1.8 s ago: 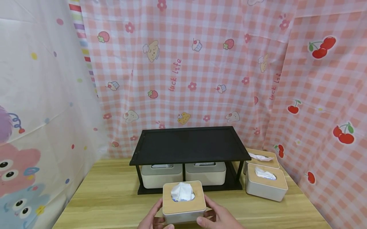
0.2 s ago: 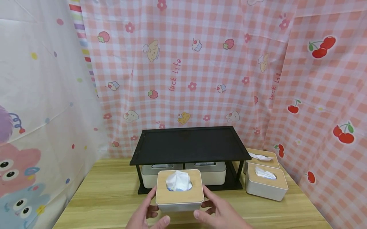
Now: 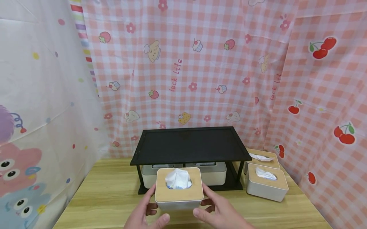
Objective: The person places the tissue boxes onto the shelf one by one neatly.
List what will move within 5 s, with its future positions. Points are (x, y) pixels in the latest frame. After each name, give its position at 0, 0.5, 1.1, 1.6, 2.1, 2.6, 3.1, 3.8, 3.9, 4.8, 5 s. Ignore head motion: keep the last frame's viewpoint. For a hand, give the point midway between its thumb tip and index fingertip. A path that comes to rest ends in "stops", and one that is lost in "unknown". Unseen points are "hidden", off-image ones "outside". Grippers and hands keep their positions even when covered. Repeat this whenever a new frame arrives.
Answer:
white tissue box with wooden lid: (179, 188) (177, 179) (172, 164) (167, 156) (163, 151) (159, 148) (158, 145) (154, 143) stops
left hand: (164, 192) (162, 184) (157, 166) (155, 157) (153, 150) (150, 145) (145, 141) (139, 138) (138, 138) (138, 139) (136, 142)
right hand: (195, 189) (193, 182) (189, 165) (182, 155) (175, 149) (172, 146) (173, 146) (169, 146) (169, 146) (168, 149) (171, 153)

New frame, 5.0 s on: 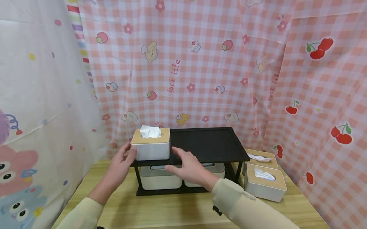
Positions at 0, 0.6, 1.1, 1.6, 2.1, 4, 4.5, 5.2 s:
left hand: (134, 143) (136, 156) (144, 171) (148, 172) (163, 177) (196, 197) (197, 199) (198, 199)
right hand: (169, 154) (185, 158) (214, 160) (247, 153) (273, 156) (279, 174) (273, 175) (274, 177)

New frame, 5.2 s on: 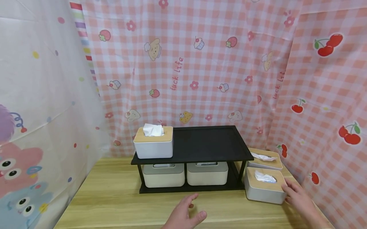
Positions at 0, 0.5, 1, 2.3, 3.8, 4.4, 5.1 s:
white tissue box with wooden lid: (266, 185) (266, 187) (266, 188) (268, 193) (220, 205) (209, 205) (202, 204)
left hand: (201, 198) (201, 199) (203, 201) (201, 203) (202, 206) (195, 203) (188, 201)
right hand: (278, 177) (279, 179) (281, 180) (277, 178) (232, 186) (220, 187) (216, 188)

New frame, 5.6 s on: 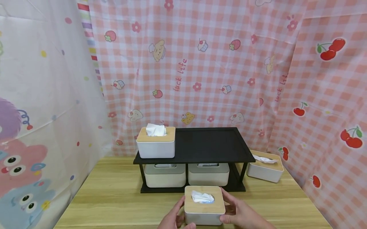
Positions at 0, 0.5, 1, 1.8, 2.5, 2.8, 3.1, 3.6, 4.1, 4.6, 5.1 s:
white tissue box with wooden lid: (204, 205) (204, 205) (203, 205) (203, 205) (203, 205) (202, 204) (202, 204) (202, 202) (201, 199) (201, 197) (203, 196)
right hand: (217, 196) (217, 198) (217, 199) (216, 199) (216, 199) (216, 198) (216, 197) (215, 196) (215, 194) (215, 191) (217, 189)

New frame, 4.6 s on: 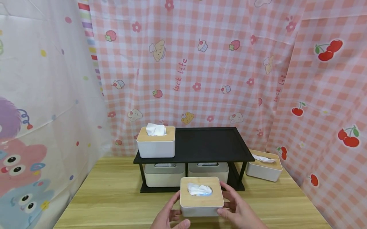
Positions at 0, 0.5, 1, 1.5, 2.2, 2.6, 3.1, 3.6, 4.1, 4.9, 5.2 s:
white tissue box with wooden lid: (201, 197) (203, 195) (203, 190) (203, 181) (202, 166) (202, 162) (200, 156) (200, 151) (199, 150) (198, 147) (197, 145)
left hand: (184, 197) (184, 197) (185, 193) (184, 185) (183, 170) (184, 163) (183, 155) stops
right hand: (215, 191) (217, 188) (219, 183) (219, 176) (217, 162) (217, 157) (216, 150) (214, 146) stops

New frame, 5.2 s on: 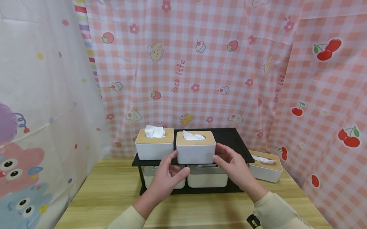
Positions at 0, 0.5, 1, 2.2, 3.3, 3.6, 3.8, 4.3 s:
left hand: (182, 156) (183, 154) (183, 154) (184, 156) (188, 162) (188, 163) stops
right hand: (212, 148) (211, 148) (209, 148) (208, 147) (211, 147) (211, 140) (211, 139) (213, 144)

